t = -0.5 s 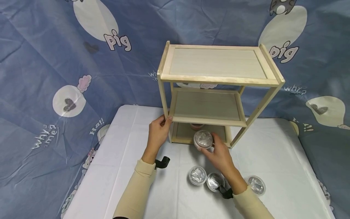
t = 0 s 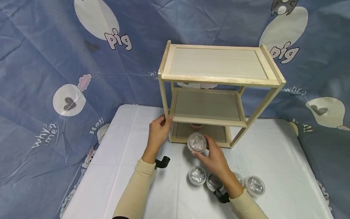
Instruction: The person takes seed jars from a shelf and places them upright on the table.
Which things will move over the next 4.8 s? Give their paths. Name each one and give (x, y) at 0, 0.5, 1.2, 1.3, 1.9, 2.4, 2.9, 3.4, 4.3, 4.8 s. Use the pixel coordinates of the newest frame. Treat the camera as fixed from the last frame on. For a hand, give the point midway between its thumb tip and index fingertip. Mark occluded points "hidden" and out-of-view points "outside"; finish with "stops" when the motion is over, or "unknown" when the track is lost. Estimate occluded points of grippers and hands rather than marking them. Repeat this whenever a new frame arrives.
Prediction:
clear seed jar with foil lid: (197, 144) (191, 148) (188, 154) (188, 155) (187, 158) (185, 160) (182, 163) (180, 167) (179, 172) (179, 172)
right hand: (195, 144) (188, 149) (187, 154) (186, 155) (185, 157) (183, 160) (180, 163) (178, 167) (176, 171) (177, 171)

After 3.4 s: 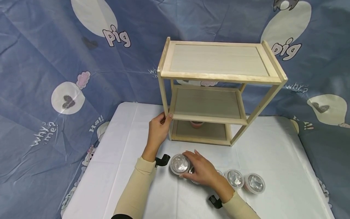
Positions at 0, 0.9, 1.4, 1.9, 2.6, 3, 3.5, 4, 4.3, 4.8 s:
seed jar with teal label: (219, 175) (219, 175) (219, 175) (219, 175) (219, 175) (219, 175) (215, 170) (214, 166) (210, 160) (210, 161)
right hand: (178, 165) (177, 169) (177, 169) (177, 169) (181, 158) (193, 143) (201, 135) (202, 125) (200, 126) (197, 125)

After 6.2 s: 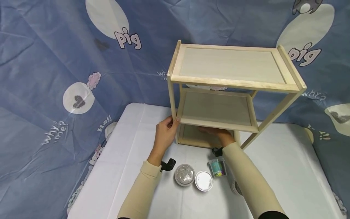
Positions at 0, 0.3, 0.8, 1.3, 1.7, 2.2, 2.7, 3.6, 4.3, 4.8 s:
clear jar of reddish seeds with foil lid: hidden hidden hidden (203, 129) (203, 133) (200, 139) (194, 146) (177, 153) (165, 166) (163, 173)
right hand: (198, 122) (197, 121) (200, 124) (196, 127) (197, 129) (195, 137) (189, 145) (171, 152) (159, 165) (157, 173)

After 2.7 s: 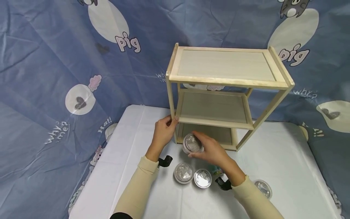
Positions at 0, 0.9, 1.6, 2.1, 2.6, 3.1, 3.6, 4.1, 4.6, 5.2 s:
clear jar of reddish seeds with foil lid: (192, 144) (176, 151) (165, 164) (163, 172) stops
right hand: (187, 143) (171, 150) (158, 163) (157, 172) (158, 172) (175, 162) (209, 150) (207, 151) (208, 158) (209, 162)

